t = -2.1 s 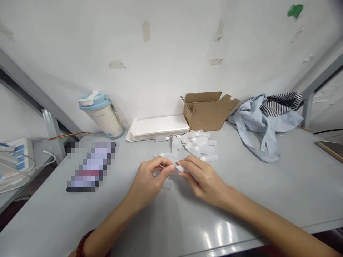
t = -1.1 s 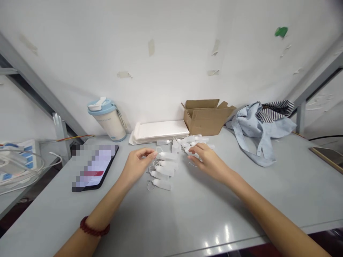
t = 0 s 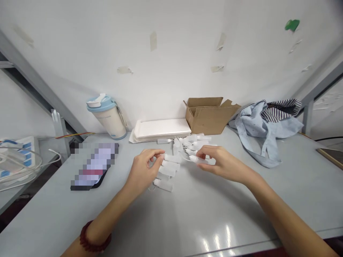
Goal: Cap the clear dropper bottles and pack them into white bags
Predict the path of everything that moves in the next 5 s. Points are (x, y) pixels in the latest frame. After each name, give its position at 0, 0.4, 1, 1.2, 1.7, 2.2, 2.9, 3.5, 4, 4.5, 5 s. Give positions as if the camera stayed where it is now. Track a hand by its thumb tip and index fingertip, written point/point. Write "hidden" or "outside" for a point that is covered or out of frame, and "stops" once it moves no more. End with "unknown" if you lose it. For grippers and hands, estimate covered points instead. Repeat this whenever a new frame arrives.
clear dropper bottle with white cap: (200, 160) (190, 166) (188, 166) (188, 166) (189, 169) (188, 167) (189, 166) (189, 166) (187, 168) (187, 165) (189, 163)
left hand: (163, 155)/(166, 155) (169, 159)/(172, 162) (174, 165)/(180, 169) (173, 166)/(179, 168) (173, 165)/(179, 169) (172, 163)/(177, 168) (173, 164)/(177, 168) (173, 166)/(178, 171) (174, 169)/(178, 176) (175, 169)/(179, 172) (174, 167)/(176, 172)
right hand: (200, 164)/(201, 164) (190, 170)/(190, 166) (190, 169)/(189, 166) (191, 168)/(189, 168) (190, 172)/(189, 170) (189, 171)/(188, 168) (188, 170)/(189, 168) (193, 166)/(191, 170) (191, 167)/(188, 171) (191, 168)/(183, 164) (189, 165)/(183, 161)

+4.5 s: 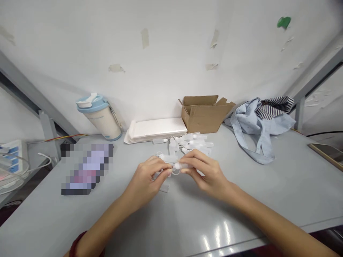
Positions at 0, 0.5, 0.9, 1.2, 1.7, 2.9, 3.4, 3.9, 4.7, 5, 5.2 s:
clear dropper bottle with white cap: (182, 166) (183, 163) (183, 165) (183, 166) (184, 162) (181, 166) (181, 170) (172, 174) (162, 172) (163, 172) (165, 173)
left hand: (171, 169)/(175, 172) (169, 167)/(172, 172) (169, 171)/(171, 177) (170, 171)/(172, 177) (169, 168)/(172, 170) (170, 166)/(169, 178) (171, 170)/(170, 182) (163, 170)/(158, 182) (154, 172)/(146, 187) (154, 170)/(146, 181) (168, 193)/(166, 176)
right hand: (186, 168)/(178, 164) (184, 165)/(178, 161) (184, 167)/(178, 164) (183, 167)/(178, 164) (184, 163)/(179, 161) (183, 168)/(177, 163) (182, 172)/(175, 168) (176, 179)/(172, 166) (169, 146)/(169, 142) (170, 147)/(173, 143) (174, 142)/(173, 142)

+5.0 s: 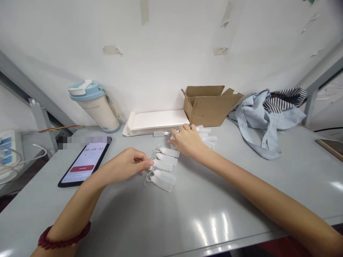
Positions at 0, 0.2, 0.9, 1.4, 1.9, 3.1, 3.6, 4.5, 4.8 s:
clear dropper bottle with white cap: hidden hidden (186, 145) (186, 146) (188, 154) (186, 154) (184, 159) (183, 156) (181, 158)
left hand: (155, 164)/(146, 175) (169, 187)/(167, 170) (170, 164)/(167, 159) (162, 151)/(157, 167) (175, 163)/(174, 180) (172, 163)/(172, 178) (172, 166)/(171, 180) (167, 159)/(170, 160) (165, 161)/(170, 166)
right hand: (171, 140)/(174, 136) (176, 136)/(174, 136) (189, 147)/(193, 145) (193, 144)/(189, 145) (197, 145)/(193, 151) (197, 148)/(190, 151) (194, 154)/(190, 158) (188, 154)/(184, 155) (186, 156)/(181, 162)

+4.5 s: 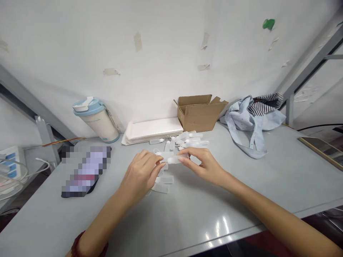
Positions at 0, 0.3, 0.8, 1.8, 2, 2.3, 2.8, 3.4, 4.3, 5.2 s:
clear dropper bottle with white cap: (176, 160) (175, 162) (172, 164) (171, 167) (170, 168) (164, 172) (160, 174) hidden hidden hidden
clear dropper bottle with white cap: hidden hidden hidden hidden hidden hidden hidden (198, 147) (182, 153) (181, 154)
left hand: (162, 164)/(164, 164) (160, 166)/(165, 170) (159, 164)/(162, 164) (159, 165)/(162, 170) (159, 166)/(162, 171) (150, 171)/(152, 178) (145, 156)/(141, 169) (158, 160)/(158, 168) (165, 165)/(166, 175) (166, 165)/(167, 178)
right hand: (180, 158)/(177, 159) (178, 160)/(175, 166) (176, 163)/(170, 163) (173, 172)/(167, 168) (172, 173)/(167, 169) (177, 158)/(175, 154) (177, 156)/(175, 147) (187, 146)/(185, 145) (184, 152)/(184, 149) (185, 151)/(183, 150)

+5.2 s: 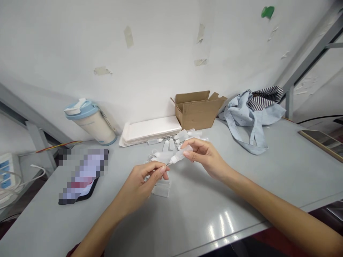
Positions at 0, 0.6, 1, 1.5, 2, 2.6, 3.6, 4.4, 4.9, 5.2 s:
clear dropper bottle with white cap: (181, 155) (178, 159) (178, 161) (172, 160) (162, 168) (161, 168) hidden hidden hidden hidden
clear dropper bottle with white cap: hidden hidden hidden hidden hidden hidden (181, 150) (176, 158) (174, 160) (174, 160)
left hand: (165, 167)/(167, 180) (165, 168)/(165, 181) (166, 169)/(166, 183) (159, 163)/(160, 173) (148, 168)/(152, 170) (137, 157)/(144, 156) (159, 164)/(162, 157) (160, 162)/(162, 171) stops
right hand: (184, 152)/(182, 150) (180, 159)/(178, 157) (180, 160)/(176, 159) (177, 163)/(171, 158) (177, 161)/(171, 160) (168, 139)/(171, 142) (184, 144)/(181, 150) (178, 155)/(176, 157) stops

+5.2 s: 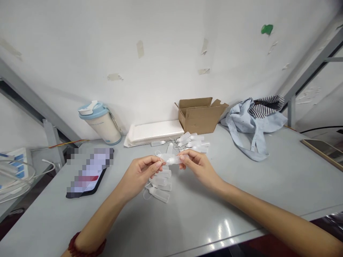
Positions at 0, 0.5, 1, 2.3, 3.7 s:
clear dropper bottle with white cap: (176, 161) (177, 164) (176, 163) (176, 163) (163, 167)
left hand: (162, 162)/(162, 172) (165, 166)/(165, 175) (160, 160)/(162, 173) (165, 165)/(163, 174) (148, 155)/(146, 162)
right hand: (180, 156)/(178, 161) (178, 161)/(177, 165) (179, 159)/(177, 163) (179, 161)/(178, 166) (184, 159)/(170, 156)

